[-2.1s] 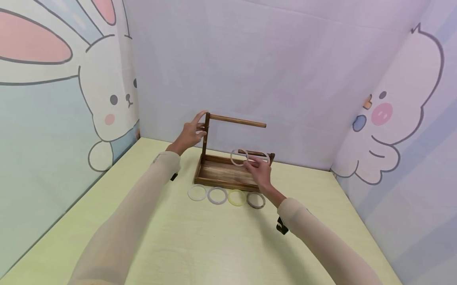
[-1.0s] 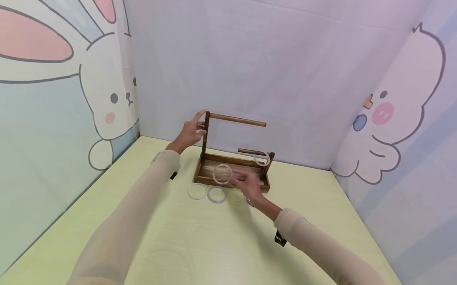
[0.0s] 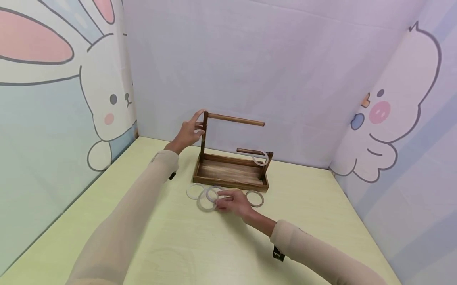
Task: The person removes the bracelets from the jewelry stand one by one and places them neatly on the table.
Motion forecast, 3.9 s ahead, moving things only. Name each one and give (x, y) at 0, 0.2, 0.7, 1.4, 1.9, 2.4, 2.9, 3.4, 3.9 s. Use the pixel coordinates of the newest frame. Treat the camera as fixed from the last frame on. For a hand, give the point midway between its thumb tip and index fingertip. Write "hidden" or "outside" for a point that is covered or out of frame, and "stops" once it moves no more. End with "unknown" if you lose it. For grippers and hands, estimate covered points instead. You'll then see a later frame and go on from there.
right hand: (215, 201) (213, 204) (211, 207) (211, 206) (211, 206) (213, 206) (226, 198) (253, 178) (264, 172)

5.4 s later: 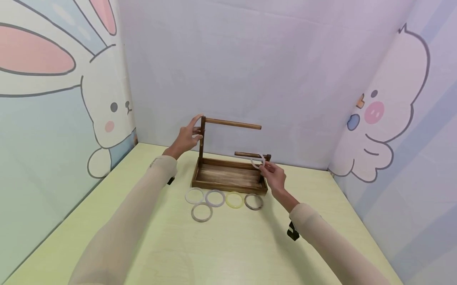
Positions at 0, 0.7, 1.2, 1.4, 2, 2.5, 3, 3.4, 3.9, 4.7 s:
pale pink bracelet: (258, 162) (254, 161) (249, 161) (245, 160) (238, 159) (235, 159) (231, 164) (232, 174) (228, 186) (224, 207)
right hand: (262, 165) (259, 165) (252, 165) (249, 165) (241, 164) (238, 164) (236, 168) (237, 176) (235, 189) (232, 208)

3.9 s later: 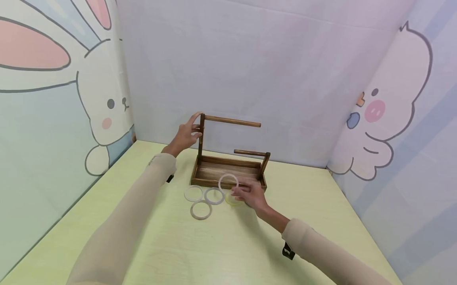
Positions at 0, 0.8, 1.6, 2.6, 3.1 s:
pale pink bracelet: (228, 184) (224, 206) (224, 211) stops
right hand: (235, 187) (232, 206) (232, 211) stops

